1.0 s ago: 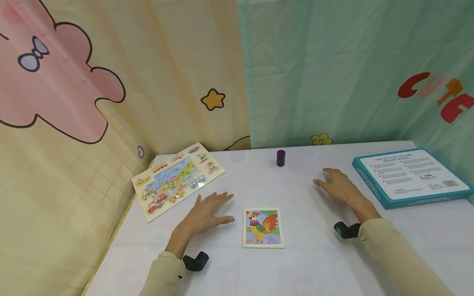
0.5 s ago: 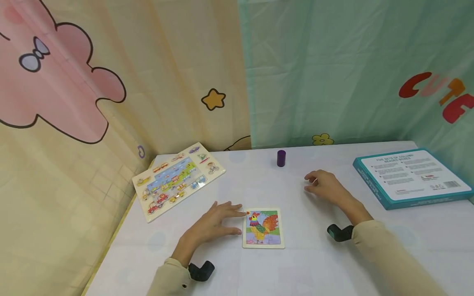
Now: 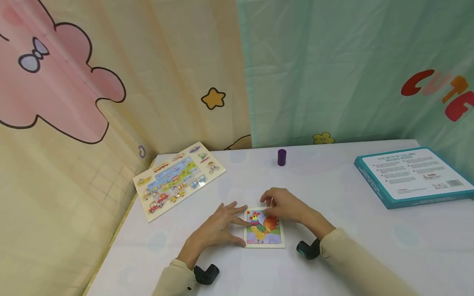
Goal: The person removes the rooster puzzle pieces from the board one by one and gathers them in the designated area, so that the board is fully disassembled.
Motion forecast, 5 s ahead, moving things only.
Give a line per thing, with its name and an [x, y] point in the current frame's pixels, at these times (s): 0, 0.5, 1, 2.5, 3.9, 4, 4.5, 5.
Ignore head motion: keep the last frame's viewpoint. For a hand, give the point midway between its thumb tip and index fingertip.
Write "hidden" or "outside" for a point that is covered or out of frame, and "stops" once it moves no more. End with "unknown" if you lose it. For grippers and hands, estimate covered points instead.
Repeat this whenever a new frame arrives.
rooster head puzzle piece with red sun: [253, 216] [252, 215] [253, 216] [252, 216] [292, 212] stops
right hand: [262, 210] [253, 219] [253, 220] [251, 213] [292, 208] [291, 208] [291, 208] [292, 205]

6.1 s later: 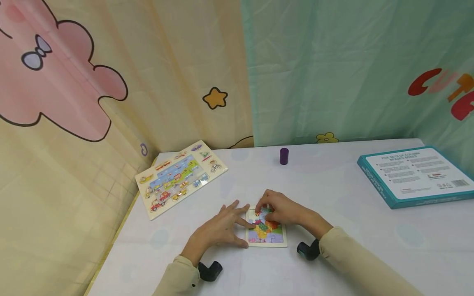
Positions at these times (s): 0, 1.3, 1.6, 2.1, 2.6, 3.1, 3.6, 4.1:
blue and green sky puzzle piece: [264, 212] [265, 211] [280, 209] [307, 209] [307, 211] [307, 211] [309, 211] [311, 211]
right hand: [258, 217] [264, 211] [281, 208] [310, 207] [310, 211] [310, 210] [282, 207] [271, 210]

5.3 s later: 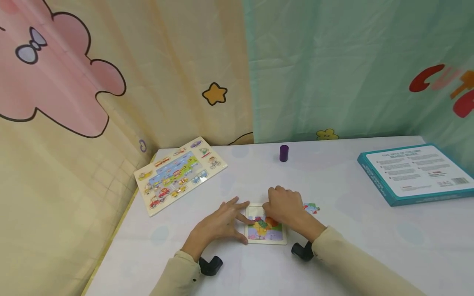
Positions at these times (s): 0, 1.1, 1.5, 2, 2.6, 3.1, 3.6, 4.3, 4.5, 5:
green and red tail puzzle piece: hidden [283, 206] [326, 206] stops
right hand: [270, 205] [281, 205] [325, 203] [325, 209] [326, 208] [326, 207] [281, 214] [255, 224] stops

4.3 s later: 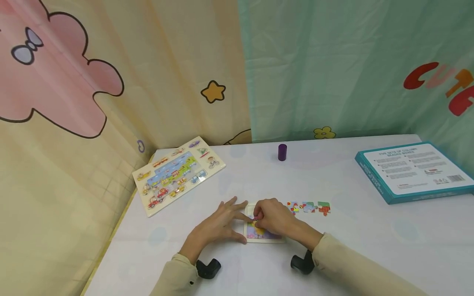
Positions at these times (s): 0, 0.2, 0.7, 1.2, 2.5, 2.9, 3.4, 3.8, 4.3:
lilac and green rooster chest puzzle piece: [252, 223] [252, 222] [252, 223] [251, 223] [294, 221] [294, 220] [294, 221] hidden hidden
left hand: [247, 233] [246, 229] [250, 224] stops
right hand: [254, 223] [254, 222] [254, 225] [254, 225] [298, 220] [297, 221] [297, 220] [271, 221] [265, 223]

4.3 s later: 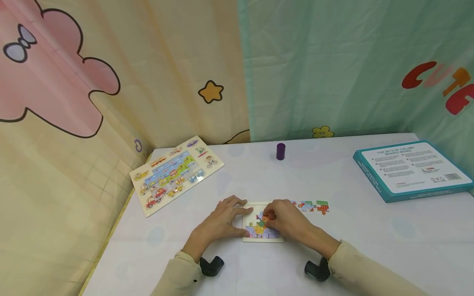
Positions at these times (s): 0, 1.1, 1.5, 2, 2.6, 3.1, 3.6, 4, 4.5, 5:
green and orange rooster body puzzle piece: [261, 220] [271, 218] [307, 217] [310, 221] [309, 221] hidden hidden hidden hidden hidden
right hand: [264, 222] [274, 216] [310, 212] [312, 217] [312, 218] [291, 217] [275, 222] stops

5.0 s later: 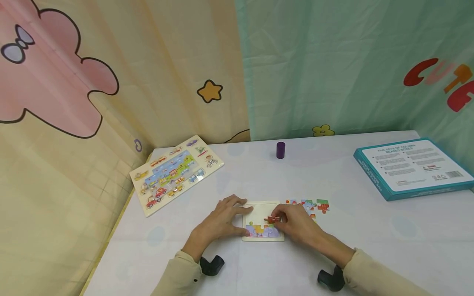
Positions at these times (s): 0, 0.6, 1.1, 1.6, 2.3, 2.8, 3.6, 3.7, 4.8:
orange tail feather puzzle piece: [273, 220] [305, 211] [325, 220] [325, 221] [325, 221] [326, 221] [326, 221] [326, 221] hidden
purple corner puzzle piece: [251, 231] [251, 231] [251, 231] [251, 231] [251, 231] [251, 231] [251, 231] [251, 230] [290, 223]
right hand: [273, 223] [306, 211] [330, 222] [329, 222] [308, 218] [255, 232] [254, 232] [254, 231] [293, 221]

